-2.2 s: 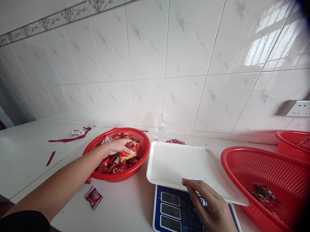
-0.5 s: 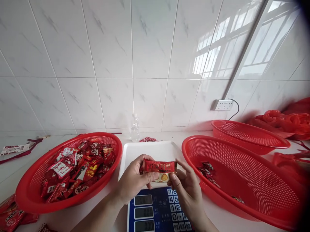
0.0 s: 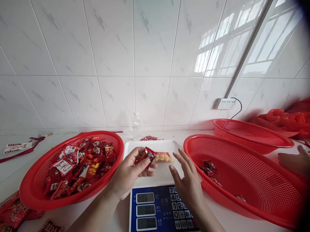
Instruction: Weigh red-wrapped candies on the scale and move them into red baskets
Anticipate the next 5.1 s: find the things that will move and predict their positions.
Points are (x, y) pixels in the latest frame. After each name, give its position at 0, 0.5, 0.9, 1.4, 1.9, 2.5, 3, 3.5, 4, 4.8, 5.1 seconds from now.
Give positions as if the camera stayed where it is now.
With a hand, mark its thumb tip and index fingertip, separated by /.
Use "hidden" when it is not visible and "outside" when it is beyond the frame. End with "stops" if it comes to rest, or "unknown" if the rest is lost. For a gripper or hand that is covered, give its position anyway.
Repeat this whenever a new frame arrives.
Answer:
red and black wrapped candy: (150, 155) (160, 173) (156, 171) (162, 161) stops
left hand: (151, 157)/(152, 154) (164, 172)/(161, 168) (151, 166)/(155, 157) (155, 176)/(159, 166) unknown
right hand: (172, 166)/(173, 154) (170, 174)/(173, 186) (163, 177)/(161, 172) (156, 183)/(154, 167) (160, 180)/(158, 169) (160, 181)/(157, 171) (160, 180)/(157, 171) (160, 179)/(156, 172) stops

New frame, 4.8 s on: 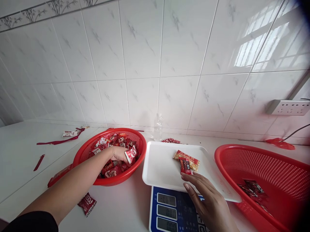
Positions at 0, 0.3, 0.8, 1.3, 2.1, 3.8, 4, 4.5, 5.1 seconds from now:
pinkish-red snack packet: hidden hidden (167, 150) (177, 159) (187, 168) (179, 167) stops
small dark red candy with white label: hidden hidden hidden hidden hidden hidden (123, 156) (162, 160) (166, 154)
small red wrapped candy: hidden hidden (167, 163) (177, 155) stops
left hand: (130, 171)/(133, 163) (123, 153)/(125, 146) (175, 155)/(170, 152) (179, 152)/(175, 154) (197, 180)/(191, 158) (131, 168)/(131, 164) (135, 153)/(133, 151) (174, 154)/(174, 151) (176, 149)/(174, 144)
right hand: (186, 185)/(181, 178) (187, 186)/(181, 177) (190, 182)/(184, 175) (199, 179)/(193, 175) (199, 179)/(194, 174) (196, 180)/(190, 175) (196, 180)/(190, 175) (198, 178)/(191, 174) (200, 180)/(193, 175)

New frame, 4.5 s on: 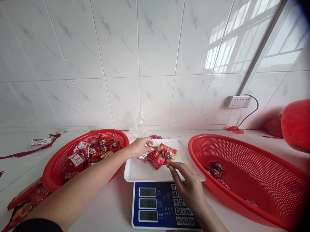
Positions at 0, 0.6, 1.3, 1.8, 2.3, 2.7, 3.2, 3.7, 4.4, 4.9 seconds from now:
red and black wrapped candy: (166, 157) (166, 157) (166, 157) (166, 157) hidden hidden hidden (168, 158) (180, 163) hidden
small dark red candy with white label: (142, 157) (146, 150) stops
left hand: (154, 149)/(154, 147) (155, 144)/(155, 140) (156, 137)/(157, 134) (138, 188)/(143, 183) (133, 186)/(138, 181) (131, 183)/(137, 179) (133, 184)/(138, 181) (134, 185)/(140, 181) (135, 184)/(141, 181) (134, 182)/(140, 181)
right hand: (172, 168)/(166, 165) (173, 168)/(168, 165) (179, 166)/(174, 162) (180, 158)/(176, 155) (156, 165)/(155, 161) (143, 158)/(140, 152) (161, 147)/(162, 144) (165, 162)/(161, 153) (180, 167)/(169, 158) (179, 170)/(164, 169)

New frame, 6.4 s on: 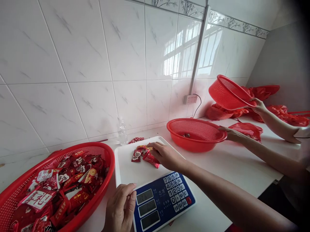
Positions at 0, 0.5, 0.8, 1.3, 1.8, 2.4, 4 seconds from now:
red and black wrapped candy: hidden (134, 184) (118, 175) (125, 180) (128, 184) (130, 184) (131, 186)
pinkish-red snack packet: (152, 159) (152, 159) (152, 159) (161, 148) hidden hidden hidden
left hand: (133, 194)/(137, 185) (134, 193)/(133, 177) (120, 182)/(116, 174) (128, 186)/(125, 177) (131, 187)/(129, 176) (131, 189)/(129, 179) (132, 190)/(132, 180)
right hand: (151, 151)/(145, 149) (134, 186)/(126, 157) (143, 164)/(140, 145) (165, 149)/(160, 147) (160, 153)/(158, 142) (149, 147)/(149, 146) (157, 149)/(148, 149)

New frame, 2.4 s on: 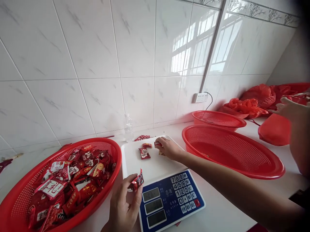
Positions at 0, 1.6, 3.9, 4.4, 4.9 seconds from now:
red and black wrapped candy: (138, 181) (139, 182) (208, 193) (199, 189) (179, 187)
left hand: (139, 186)/(137, 176) (139, 187)/(139, 177) (242, 200)/(229, 198) (230, 203)/(221, 200) (193, 202)/(192, 196)
right hand: (156, 145)/(156, 144) (164, 148)/(156, 147) unknown

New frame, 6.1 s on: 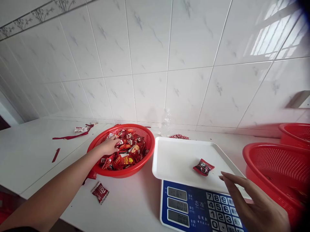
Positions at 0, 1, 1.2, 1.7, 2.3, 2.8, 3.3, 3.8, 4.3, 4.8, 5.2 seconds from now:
red and white candy packet: hidden hidden hidden hidden hidden hidden hidden (141, 141) (168, 138) (169, 146) (174, 154)
left hand: (118, 150)/(120, 143) (174, 150)/(181, 139) (177, 147)/(181, 137) (140, 142)/(145, 140) (129, 169)/(141, 159) (142, 165)/(145, 156) (147, 157)/(145, 153) (139, 148)/(143, 141) (174, 145)/(173, 139) (172, 147)/(169, 138) (172, 155)/(179, 156)
right hand: (224, 182)/(221, 176) (227, 181)/(220, 176) (226, 181)/(220, 176) (220, 185)/(215, 179) (216, 184)/(212, 179) (215, 183)/(210, 179) (214, 183)/(208, 178) (218, 183)/(212, 178) stops

